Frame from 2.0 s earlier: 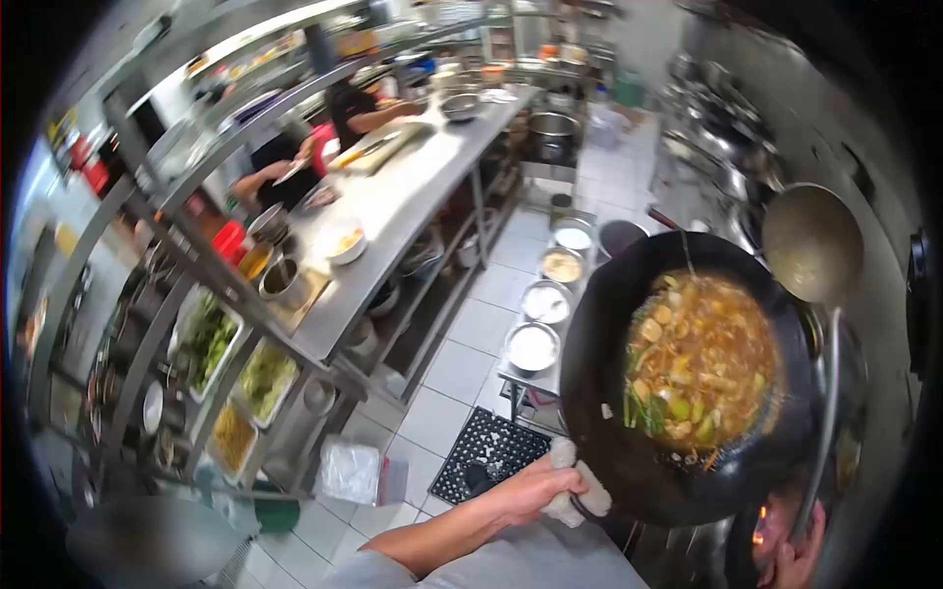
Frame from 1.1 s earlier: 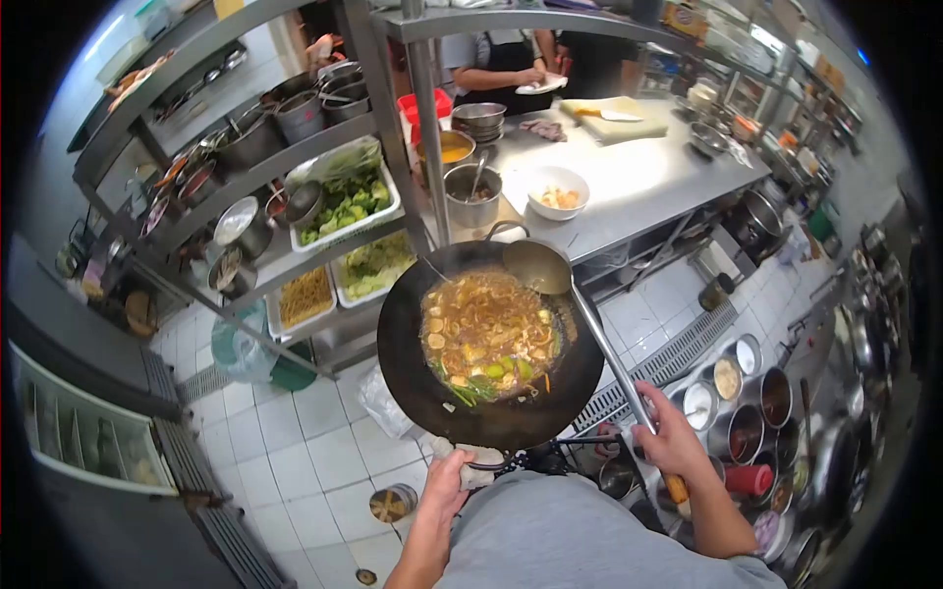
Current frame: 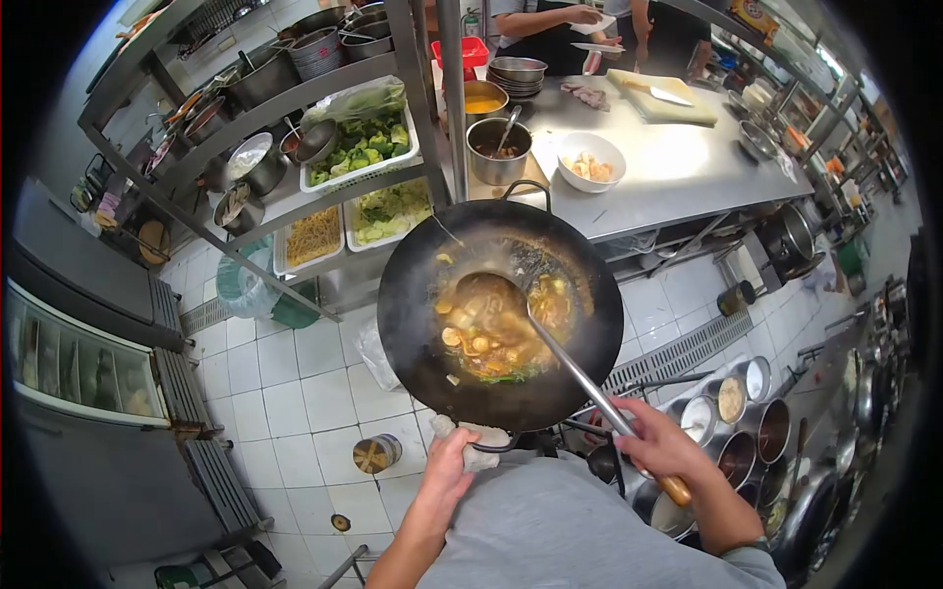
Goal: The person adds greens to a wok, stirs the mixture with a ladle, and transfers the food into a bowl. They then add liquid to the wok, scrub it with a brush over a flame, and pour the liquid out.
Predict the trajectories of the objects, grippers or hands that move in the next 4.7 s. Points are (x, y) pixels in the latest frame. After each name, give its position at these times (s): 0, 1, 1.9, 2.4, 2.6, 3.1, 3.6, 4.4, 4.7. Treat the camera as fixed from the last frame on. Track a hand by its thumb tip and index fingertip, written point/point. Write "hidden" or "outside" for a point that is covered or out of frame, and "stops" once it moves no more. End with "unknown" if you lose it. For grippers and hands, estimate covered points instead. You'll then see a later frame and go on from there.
black wok: (500, 315) (500, 311) (552, 253) (551, 259) (551, 258) (559, 256) (550, 271) (540, 285) (548, 263)
metal ladle with wooden handle: (567, 364) (577, 374) (680, 242) (689, 170) (671, 180) (675, 186) (621, 289) (615, 342) (659, 295)
grey cloth: (474, 442) (480, 437) (521, 380) (528, 385) (530, 384) (531, 383) (517, 405) (501, 417) (516, 387)
left hand: (471, 432)/(482, 427) (479, 425)/(493, 423) (520, 368)/(533, 366) (525, 371)/(535, 369) (524, 368)/(534, 366) (529, 369)/(537, 363) (513, 394)/(521, 386) (498, 401)/(511, 399) (514, 371)/(527, 371)
right hand: (619, 445)/(615, 405) (612, 449)/(604, 417) (738, 289)/(719, 272) (727, 204)/(717, 197) (695, 215)/(689, 202) (702, 267)/(703, 231) (679, 367)/(671, 324) (676, 416)/(658, 393) (703, 338)/(694, 323)

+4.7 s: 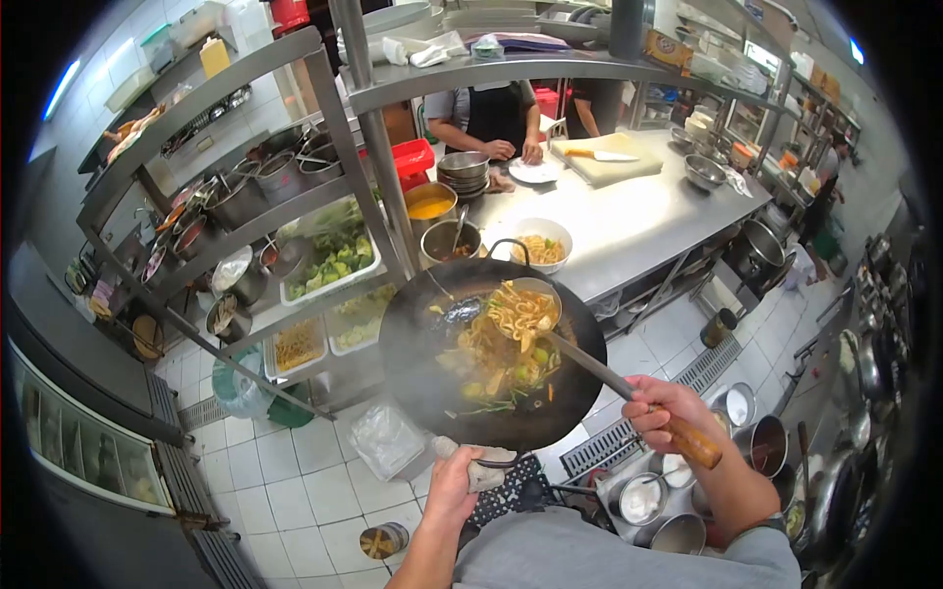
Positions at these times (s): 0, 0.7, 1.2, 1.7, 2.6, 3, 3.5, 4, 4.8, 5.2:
black wok: (494, 355) (504, 337) (508, 338) (486, 382) (356, 518) (394, 489) (497, 369) (504, 363) (443, 435) (347, 529)
metal ladle with wooden handle: (592, 365) (616, 230) (594, 259) (597, 282) (430, 557) (461, 519) (609, 314) (597, 258) (503, 433) (419, 548)
grey cloth: (480, 464) (491, 452) (494, 458) (478, 518) outside outside (479, 482) (488, 480) (450, 552) outside
left hand: (476, 451)/(488, 449) (487, 439)/(496, 435) (488, 447)/(496, 441) (467, 511)/(475, 502) (408, 588)/(397, 578) (414, 582)/(419, 572) (472, 469)/(485, 467) (481, 469)/(491, 464) (438, 546)/(444, 532) outside/(386, 585)
right hand: (640, 394)/(632, 382) (656, 252)/(651, 249) (620, 304)/(617, 276) (656, 354)/(642, 326) (490, 577)/(476, 564) (541, 549)/(521, 535) (658, 355)/(643, 337) (618, 311)/(619, 284) (590, 479)/(569, 443) (485, 571)/(465, 552)

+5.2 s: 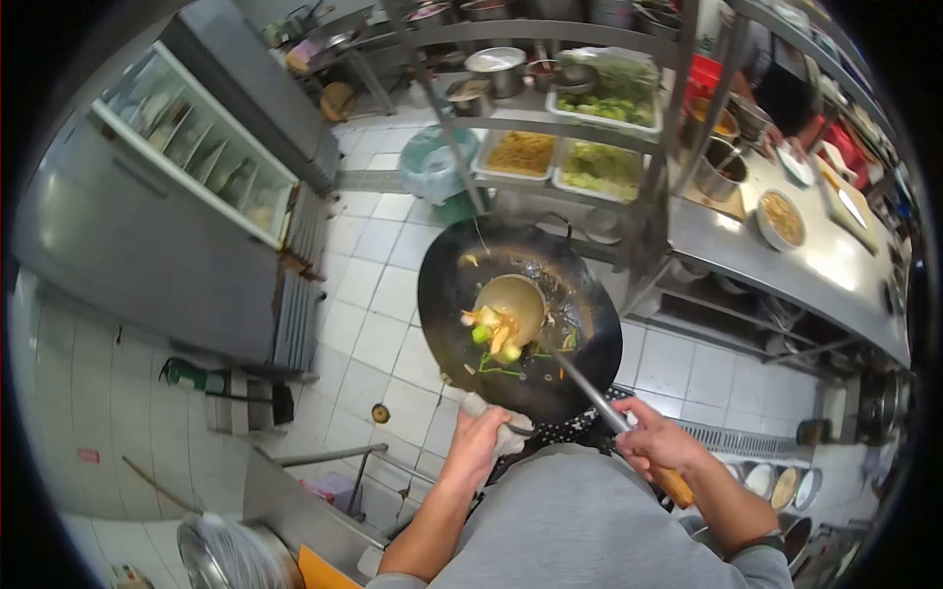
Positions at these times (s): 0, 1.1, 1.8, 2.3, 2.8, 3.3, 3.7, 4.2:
black wok: (520, 320) (469, 337) (700, 277) (712, 277) (704, 263) (757, 260) (778, 588) outside
metal ladle with wooden handle: (579, 380) (475, 389) (823, 263) (828, 255) (798, 243) (863, 306) hidden outside
grey cloth: (498, 424) (459, 431) (624, 367) (646, 350) (619, 310) (669, 296) (720, 557) outside
left hand: (504, 415)/(505, 401) (466, 423)/(464, 415) (625, 351)/(634, 354) (650, 333)/(654, 339) (627, 295)/(636, 308) (683, 294)/(687, 299) (723, 565)/(728, 562) outside
right hand: (624, 441)/(614, 412) (542, 440)/(526, 422) (814, 324)/(818, 306) (819, 293)/(822, 286) (785, 292)/(800, 278) (844, 377)/(846, 370) outside outside

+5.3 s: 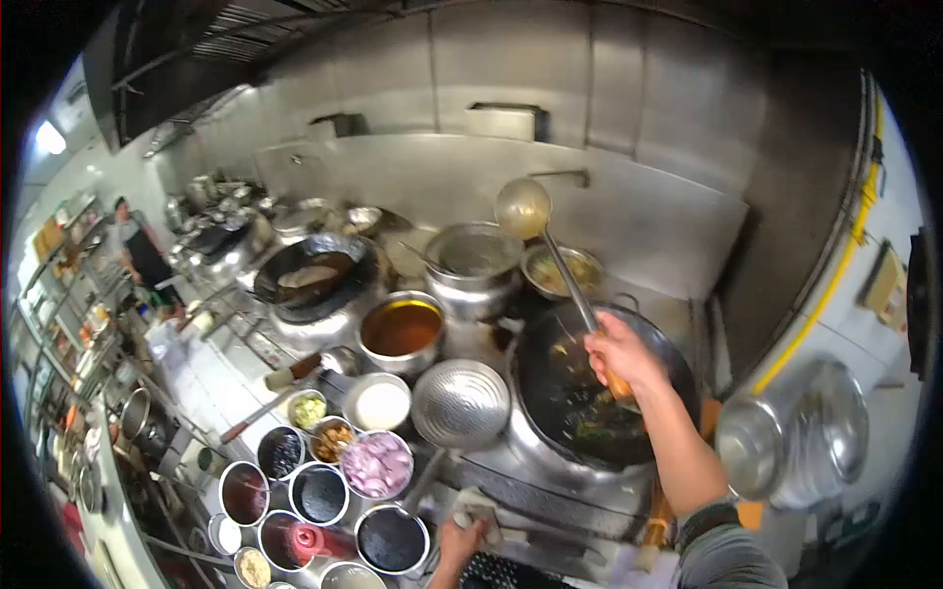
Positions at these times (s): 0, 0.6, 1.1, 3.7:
metal ladle with wooden handle: (564, 274) (532, 257) (655, 346) hidden
left hand: (484, 521)/(473, 515) (489, 519)/(463, 511) (509, 527)/(471, 499) unknown
right hand: (586, 342)/(583, 322) (550, 263)/(556, 267) (673, 378)/(675, 377) unknown

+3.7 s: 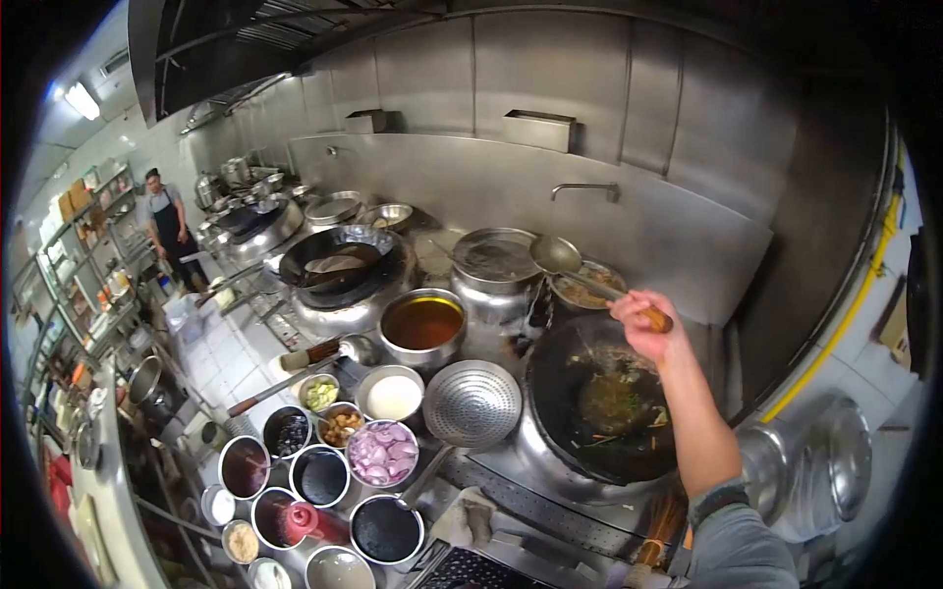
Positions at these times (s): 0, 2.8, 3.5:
metal ladle with wooden handle: hidden (642, 348) (768, 480)

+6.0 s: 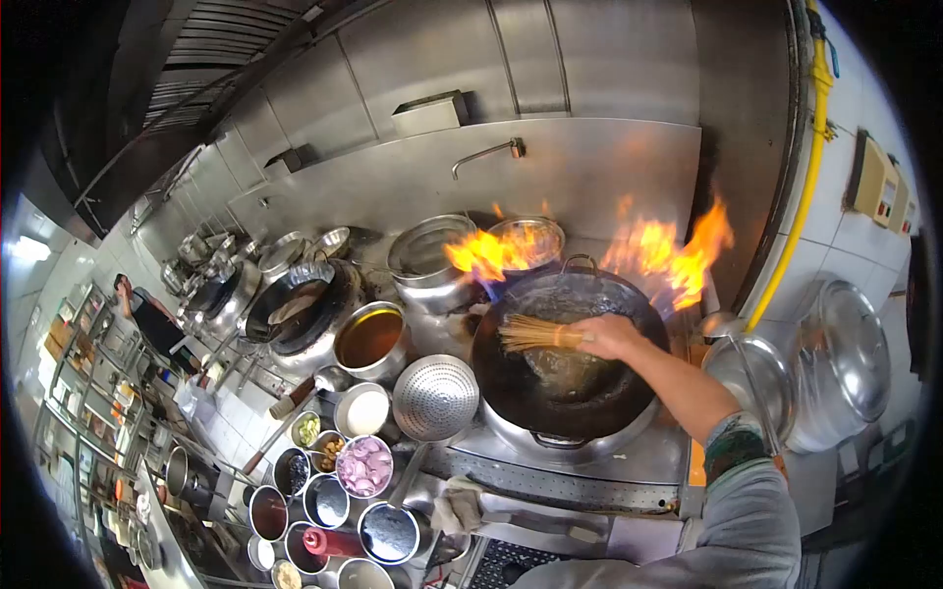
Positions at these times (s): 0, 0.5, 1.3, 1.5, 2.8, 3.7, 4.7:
bamboo wok brush: hidden (543, 352) (609, 331) (594, 342) (622, 274) (573, 287) (628, 254)

